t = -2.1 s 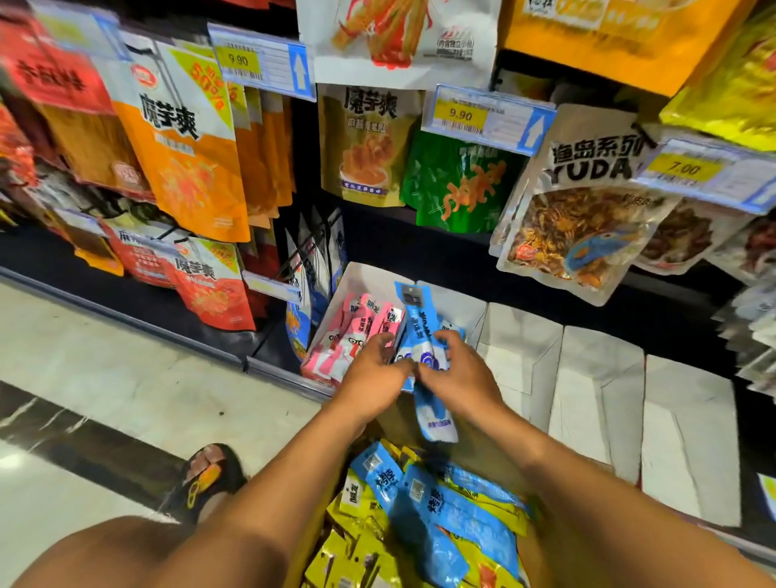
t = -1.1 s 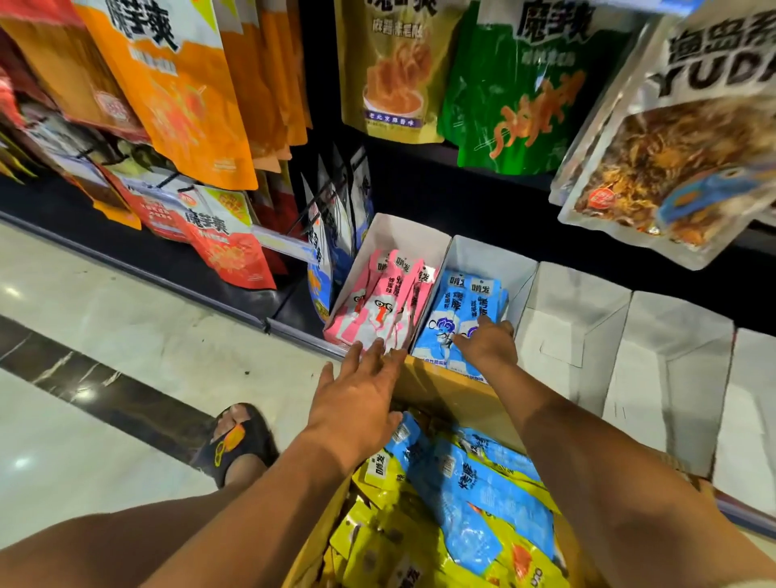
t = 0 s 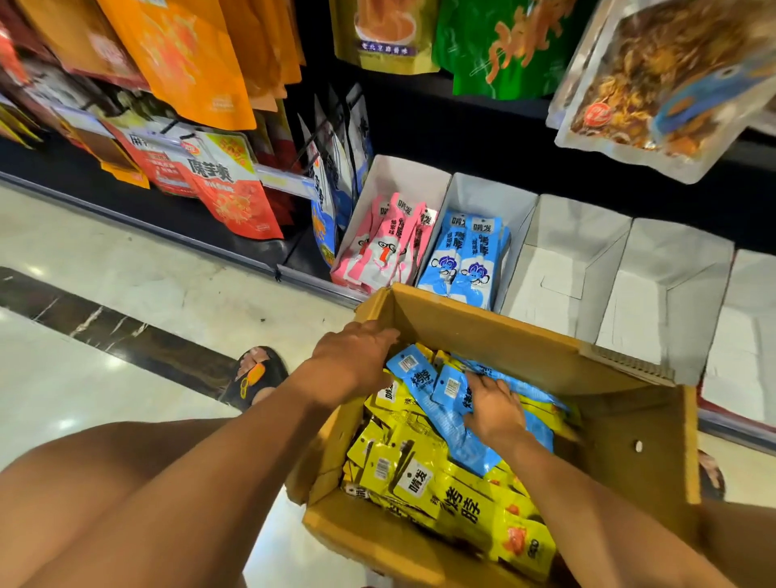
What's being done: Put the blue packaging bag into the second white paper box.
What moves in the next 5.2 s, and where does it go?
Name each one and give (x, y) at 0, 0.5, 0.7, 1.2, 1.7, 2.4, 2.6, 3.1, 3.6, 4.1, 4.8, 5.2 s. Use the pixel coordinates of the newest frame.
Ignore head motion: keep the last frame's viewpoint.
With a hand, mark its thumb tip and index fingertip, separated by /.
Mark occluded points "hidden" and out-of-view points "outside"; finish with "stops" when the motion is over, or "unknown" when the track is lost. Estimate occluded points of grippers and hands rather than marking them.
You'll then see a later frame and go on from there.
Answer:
blue snack packet: (485, 412) (505, 405) (503, 402) (483, 338) (428, 298) (408, 292) (408, 287) (424, 276) (475, 291) (425, 267) (394, 257) (410, 263)
blue snack packet: (441, 410) (441, 410) (441, 410) (441, 410) (441, 410) (446, 411) (460, 403) (533, 331) (541, 279) (515, 258) (481, 261) (482, 267)
left hand: (392, 378)/(399, 329) (398, 372)/(403, 330) (413, 369)/(411, 331) (482, 351)/(480, 336) (433, 315)/(426, 309) (409, 304)/(404, 296) (413, 293)/(405, 284) (434, 266)/(434, 253) (502, 283)/(487, 268) (430, 265)/(436, 252) (400, 260)/(403, 243) (411, 260)/(414, 249)
right hand: (465, 415)/(472, 368) (493, 401)/(488, 392) (496, 375)/(500, 388) (529, 294)/(502, 292) (486, 374)/(475, 376) (443, 426)/(462, 415) (460, 413)/(475, 410) (541, 340)/(559, 335) (532, 301)/(520, 297) (522, 266)/(518, 261) (456, 259)/(462, 260) (495, 269)/(497, 265)

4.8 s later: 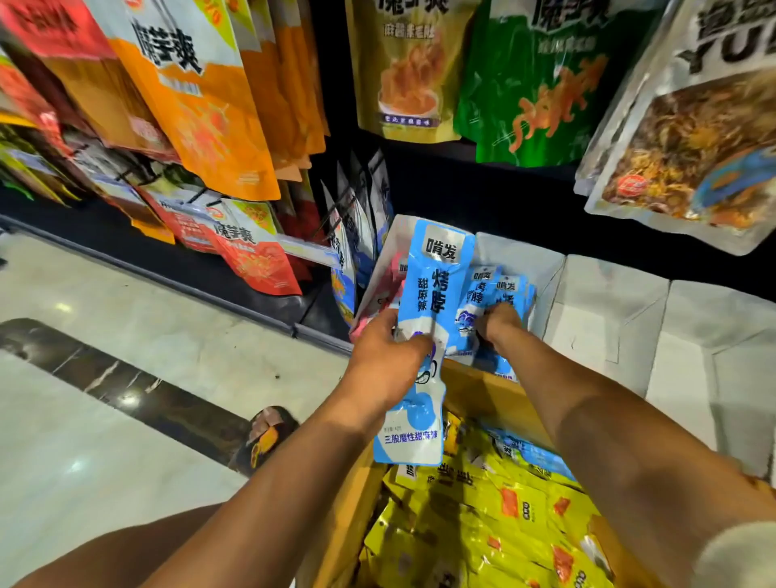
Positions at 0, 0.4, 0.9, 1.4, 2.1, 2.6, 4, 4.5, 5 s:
blue snack packet: (423, 342) (435, 346) (487, 311) (505, 309) (476, 311) (479, 312) (468, 316) stops
blue snack packet: (507, 321) (533, 323) stops
blue snack packet: (533, 455) (533, 455) (533, 455) (533, 455) (533, 455) (533, 455) (533, 455) (538, 442) (589, 426)
left hand: (427, 339)/(430, 319) (438, 337)/(441, 325) (476, 308)/(491, 315) (494, 293)/(494, 295) (484, 319)/(483, 297) (490, 332)/(491, 313) (505, 433)/(487, 368) (499, 444)/(492, 371) (601, 455)/(585, 417)
right hand: (480, 320)/(486, 321) (524, 336)/(526, 331) (603, 391)/(604, 375) (607, 390)/(604, 374) (611, 392)/(602, 382) (611, 390)/(603, 384) (512, 482)/(521, 457) (573, 488)/(556, 467) (712, 420)/(661, 410)

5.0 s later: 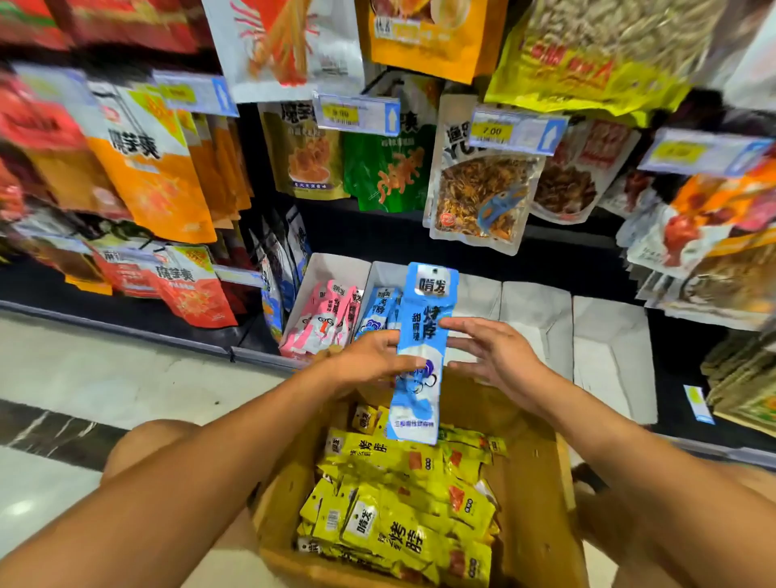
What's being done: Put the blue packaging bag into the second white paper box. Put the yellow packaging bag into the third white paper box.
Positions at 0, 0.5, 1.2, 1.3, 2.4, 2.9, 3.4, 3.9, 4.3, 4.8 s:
blue snack packet: (422, 354) (410, 346) (394, 320) stops
yellow snack packet: (415, 542) (415, 542) (415, 542) (415, 542) (415, 542) (415, 542) (405, 515) (353, 459) (323, 455) (319, 458)
left hand: (422, 362)/(420, 350) (405, 340)/(407, 343) (370, 393)/(363, 344) (371, 394)/(363, 344) (362, 482)/(359, 444) (353, 530)/(353, 502) (351, 489)/(340, 472) (356, 462)/(360, 452) (327, 459)/(327, 445) (323, 460)/(326, 445)
right hand: (460, 325)/(440, 326) (396, 363)/(411, 317) (381, 323)/(391, 300) (380, 327)/(392, 306) (422, 475)/(420, 456) (435, 557)/(424, 517) (425, 512)/(422, 510) (366, 459)/(365, 454) (415, 489)/(408, 482) (416, 525)/(414, 525)

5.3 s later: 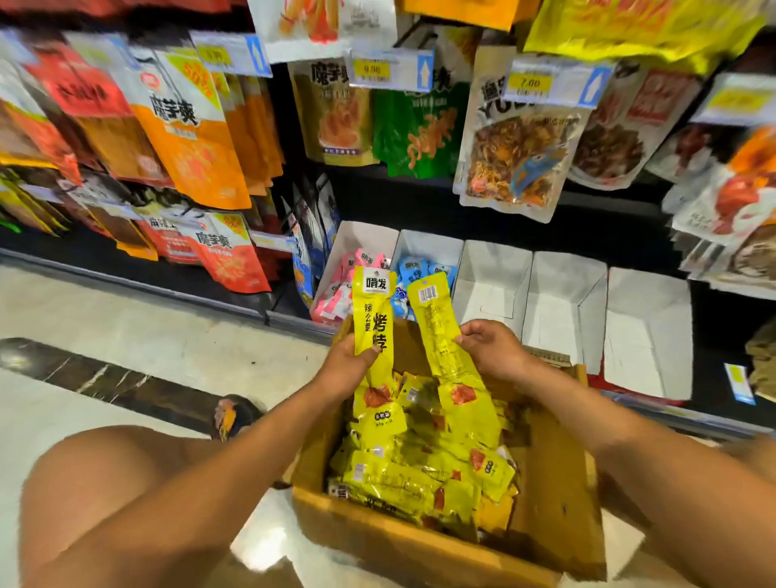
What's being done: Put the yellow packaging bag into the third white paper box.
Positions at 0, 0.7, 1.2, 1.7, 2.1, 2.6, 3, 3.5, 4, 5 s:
yellow snack packet: (376, 352) (444, 265) (432, 296) (429, 290) (416, 269) (411, 254) (407, 258) (413, 257) (431, 265) (495, 306)
yellow snack packet: (451, 360) (459, 265) (457, 268) (458, 270) (488, 280) (471, 292) (465, 306) stops
left hand: (375, 350)/(381, 340) (460, 255)/(457, 258) (436, 277)/(441, 271) (439, 267)/(440, 260) (415, 268)/(415, 261) (409, 261)/(413, 247) (405, 263)/(407, 249) (411, 265)/(413, 249) (428, 266)/(427, 257) (428, 339)/(424, 309)
right hand: (455, 341)/(460, 345) (464, 264)/(459, 260) (469, 275)/(467, 266) (468, 279)/(470, 278) (501, 291)/(502, 293) (479, 300)/(482, 303) (472, 317)/(476, 321) (465, 308)/(477, 303) (421, 280)/(436, 247) (478, 308)/(495, 296)

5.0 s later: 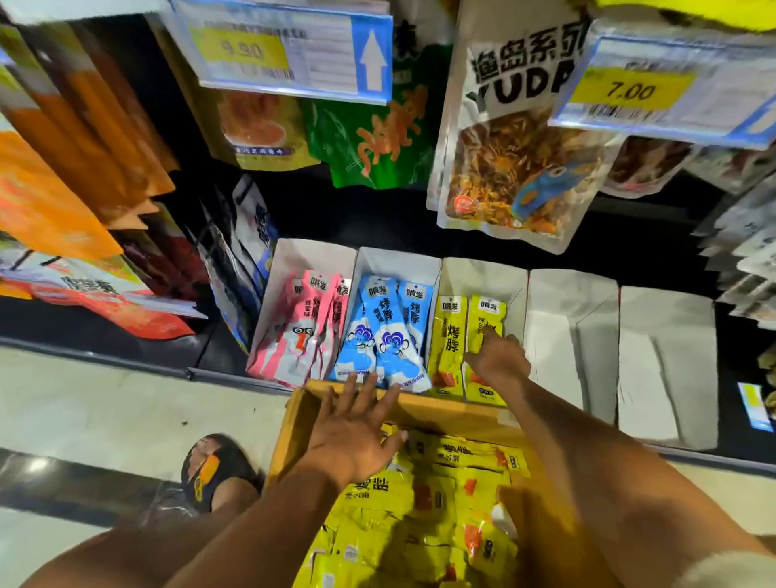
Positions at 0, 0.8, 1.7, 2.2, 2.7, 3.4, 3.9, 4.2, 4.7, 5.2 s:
yellow snack packet: hidden hidden outside outside (393, 573) outside (248, 566) (252, 571) (236, 576) (241, 564)
left hand: (405, 428)/(397, 378) (403, 434)/(396, 380) outside/(318, 557) outside/(309, 564) outside/(311, 557) (294, 554)/(324, 531) (253, 538)/(269, 522) (256, 545)/(272, 526) (239, 554)/(254, 533) (250, 525)/(263, 511)
right hand: (465, 353)/(484, 333) (465, 363)/(477, 343) (428, 552)/(429, 505) outside/(391, 569) (408, 553)/(406, 566) outside/(306, 568) (362, 565)/(354, 565) outside outside (418, 578)/(418, 585)

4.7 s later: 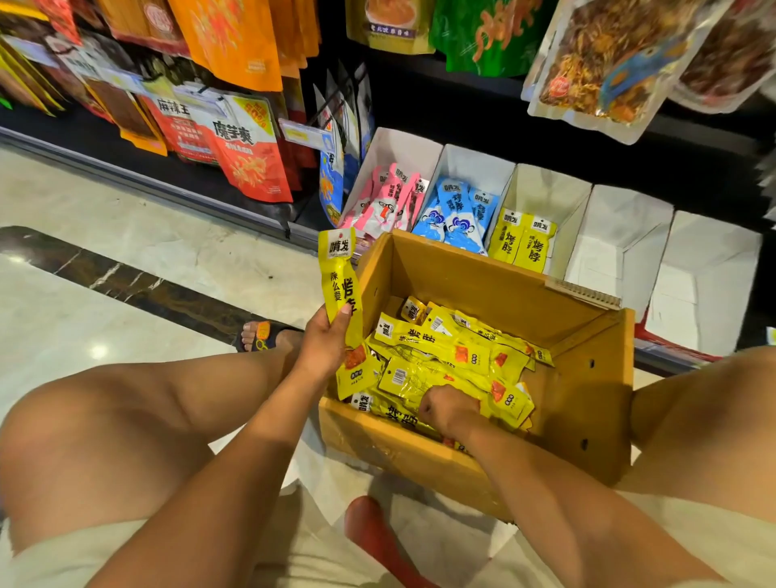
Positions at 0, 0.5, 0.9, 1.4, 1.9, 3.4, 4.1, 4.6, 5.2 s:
yellow snack packet: (346, 313) (362, 285) (409, 207) (480, 196) (492, 163) (478, 174) (469, 180) (487, 179) (524, 180)
yellow snack packet: (434, 394) (440, 378) (504, 256) (535, 193) (527, 188) (524, 222) (508, 238) (513, 223) hidden
left hand: (345, 307)/(353, 303) (364, 274)/(373, 270) (410, 199)/(420, 197) (503, 170)/(469, 177) (519, 172)/(511, 165) (479, 175)/(483, 169) (467, 184)/(472, 176) (493, 156)/(482, 162) (498, 144)/(528, 173)
right hand: (433, 417)/(433, 424) (461, 376)/(459, 382) (529, 254)/(531, 271) (560, 194)/(558, 197) (542, 206)/(540, 205) (531, 238)/(536, 236) (510, 258)/(516, 257) (522, 212)/(524, 198) (499, 199)/(522, 151)

